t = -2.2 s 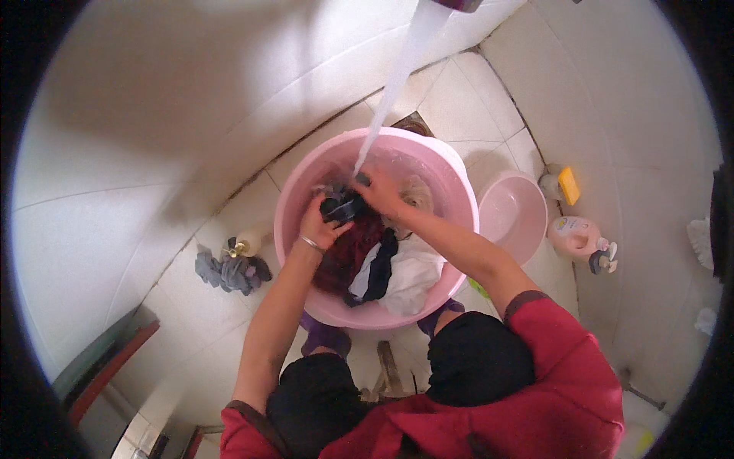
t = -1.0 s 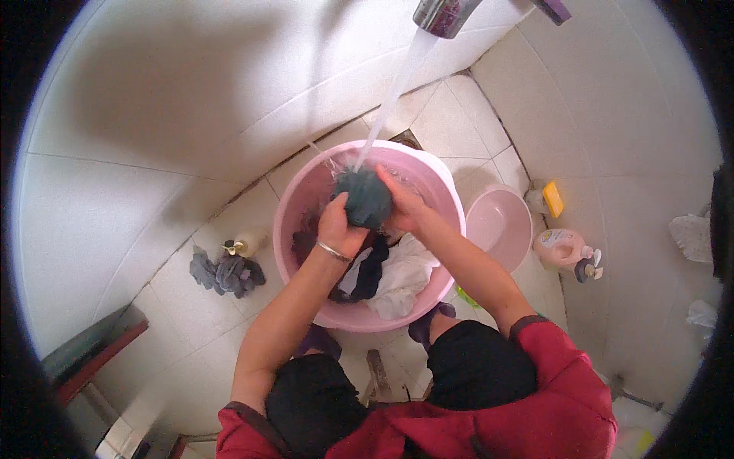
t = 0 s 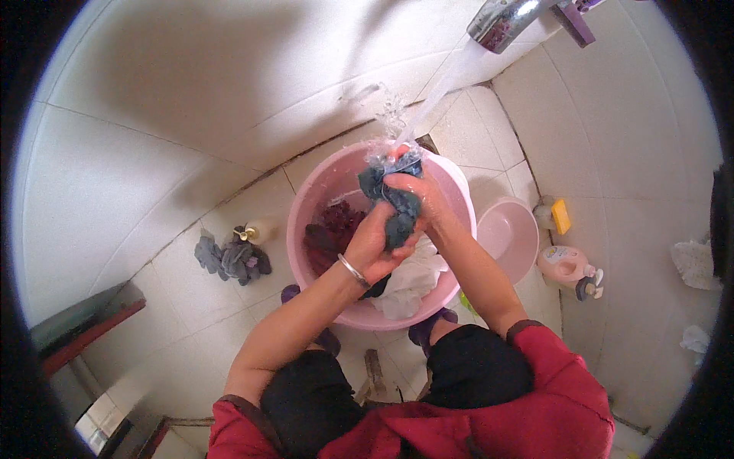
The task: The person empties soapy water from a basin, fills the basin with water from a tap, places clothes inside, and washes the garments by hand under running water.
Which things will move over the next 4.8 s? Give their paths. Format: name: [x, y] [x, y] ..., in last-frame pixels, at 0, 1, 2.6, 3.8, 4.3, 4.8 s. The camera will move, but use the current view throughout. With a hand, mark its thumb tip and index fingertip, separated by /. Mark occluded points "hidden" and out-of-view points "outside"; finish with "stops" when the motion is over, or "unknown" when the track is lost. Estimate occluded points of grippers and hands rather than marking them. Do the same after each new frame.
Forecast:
dark teal garment with light trim: [393, 197] [441, 226] [506, 237] stops
navy garment with light blue lining: [377, 286] [377, 286] [365, 238] [369, 205] [373, 174] [368, 177]
left hand: [392, 200]/[413, 209] [454, 260]/[450, 252] [343, 205]/[341, 196] [339, 174]/[341, 170] [325, 166]/[324, 146] [279, 175]/[295, 177]
right hand: [399, 172]/[387, 156] [430, 211]/[439, 194] [362, 209]/[360, 199] [395, 181]/[388, 179] [442, 161]/[441, 149] [453, 163]/[454, 157]

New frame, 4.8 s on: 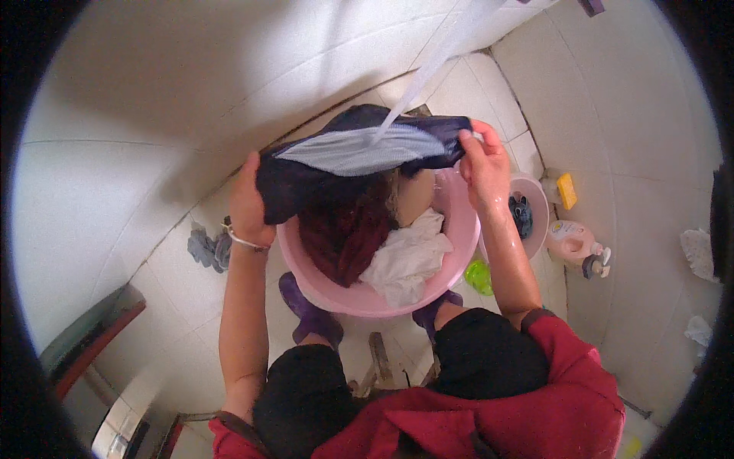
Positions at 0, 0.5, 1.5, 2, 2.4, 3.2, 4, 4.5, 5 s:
navy garment with light blue lining: [361, 155] [357, 177] [348, 178] [350, 176] [335, 176] [369, 147] [388, 176] [375, 187] [414, 211]
left hand: [263, 159]/[281, 160] [309, 181]/[307, 183] [325, 170]/[339, 171] [335, 166]/[354, 165] [324, 171]/[333, 175] [344, 169]/[373, 176] [385, 165]/[410, 164] [397, 201]/[381, 183] [434, 238]/[424, 237]
right hand: [456, 136]/[457, 129] [406, 160]/[408, 138] [359, 166]/[361, 159] [331, 205]/[338, 195] [361, 166]/[361, 162] [367, 147]/[368, 129] [410, 130]/[369, 108] [381, 168]/[372, 153] [399, 188]/[411, 185]

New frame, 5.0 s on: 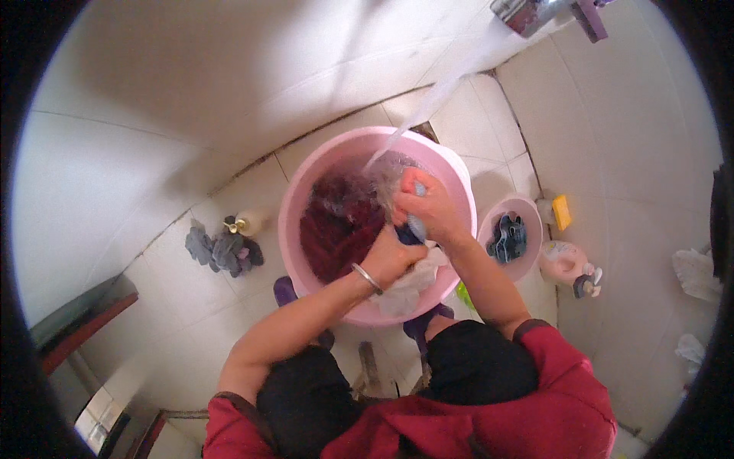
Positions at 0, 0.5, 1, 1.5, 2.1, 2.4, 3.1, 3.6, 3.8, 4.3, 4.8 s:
navy garment with light blue lining: [412, 220] [514, 226] [506, 230] stops
beige garment: [390, 186] [390, 186] [402, 185] [357, 210] [361, 193] [356, 197] [365, 157] [380, 165] [374, 166] [353, 188] [368, 182]
maroon garment: [339, 232] [344, 232] [355, 231] [351, 248] stops
left hand: [428, 250]/[419, 248] [370, 243]/[366, 212] [366, 251]/[356, 239] [366, 182]/[379, 188] [343, 197]/[351, 193] [350, 171]/[367, 170] [360, 199]/[353, 181] [378, 206]/[372, 183] [371, 209]/[367, 186] [361, 205]/[366, 180] [351, 191]/[354, 169]
right hand: [398, 199]/[409, 197] [505, 214]/[513, 201] [391, 202]/[386, 175] [353, 221]/[358, 211] [367, 199]/[369, 183] [343, 206]/[350, 190] [390, 130]/[375, 133] [417, 142]/[395, 135] [404, 138]/[385, 135] [385, 165]/[374, 170] [398, 184]/[401, 171]

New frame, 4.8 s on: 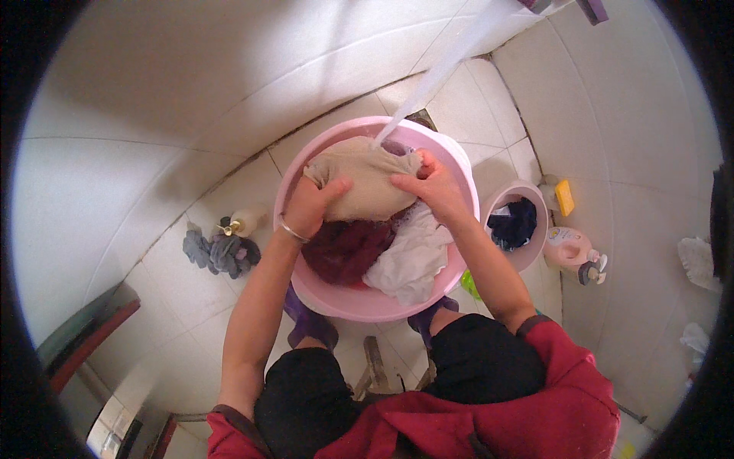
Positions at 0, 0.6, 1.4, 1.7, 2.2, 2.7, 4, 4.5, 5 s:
beige garment: [362, 179] [371, 209] [341, 212] [373, 184] [326, 209] [339, 192] [367, 197] [354, 184] [362, 182]
left hand: [346, 185]/[348, 161] [345, 229]/[357, 207] [330, 179]/[355, 179] [331, 177]/[344, 176] [327, 167]/[351, 168] [328, 185]/[337, 182] [347, 174]/[359, 177] [331, 177]/[339, 178] [330, 176]/[340, 174]
right hand: [397, 175]/[399, 161] [383, 203]/[379, 192] [329, 236]/[339, 228] [373, 161]/[379, 158] [332, 228]/[340, 213] [367, 191]/[370, 179] [353, 181]/[359, 176] [355, 189]/[360, 174] [373, 163]/[371, 162]

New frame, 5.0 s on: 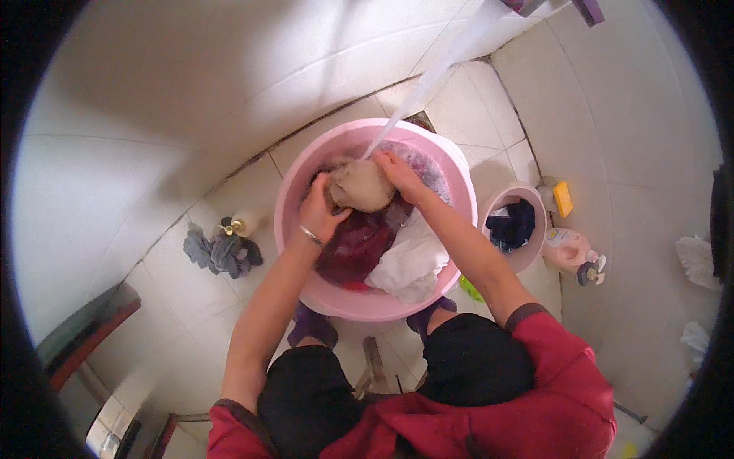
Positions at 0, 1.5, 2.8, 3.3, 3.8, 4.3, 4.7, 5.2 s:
beige garment: [360, 185] [355, 198] [377, 175] [361, 152] [373, 149] [375, 194] [392, 228] [441, 221]
left hand: [329, 180]/[338, 178] [319, 166]/[332, 168] [385, 178]/[399, 174] [356, 160]/[360, 161] [365, 145]/[355, 140] [355, 146]/[363, 149] [420, 279]/[421, 275] [397, 235]/[399, 227]
right hand: [371, 167]/[369, 166] [365, 188]/[367, 163] [376, 132]/[367, 118] [374, 124]/[376, 108] [358, 130]/[360, 112] [374, 195]/[384, 176] [376, 186]/[376, 218] [448, 185]/[444, 186]

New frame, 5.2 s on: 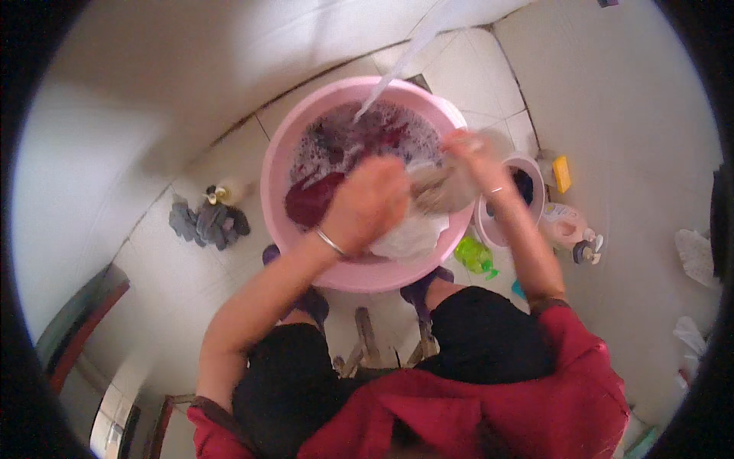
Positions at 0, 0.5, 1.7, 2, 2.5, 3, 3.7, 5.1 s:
beige garment: [440, 187] [514, 177] stops
maroon garment: [326, 195] [349, 187] [341, 175] [357, 154] [352, 166] [361, 161] [369, 181] [369, 181]
white garment: [411, 232] [399, 222] [415, 209] stops
bright red garment: [348, 246] [348, 246] [348, 246] [348, 246] [345, 250] [353, 213] [349, 146] [320, 93]
left hand: [396, 198]/[399, 190] [336, 213]/[340, 184] [321, 154]/[319, 148] [326, 145]/[346, 138] [355, 233]/[350, 218] [340, 206]/[352, 200] [334, 145]/[339, 146] [316, 112]/[302, 80]
right hand: [450, 148]/[446, 150] [391, 239]/[378, 197] [361, 151]/[362, 135] [321, 181]/[340, 176] [359, 175]/[357, 135] [374, 154]/[374, 148] [359, 139]/[367, 126] [382, 125]/[367, 109]

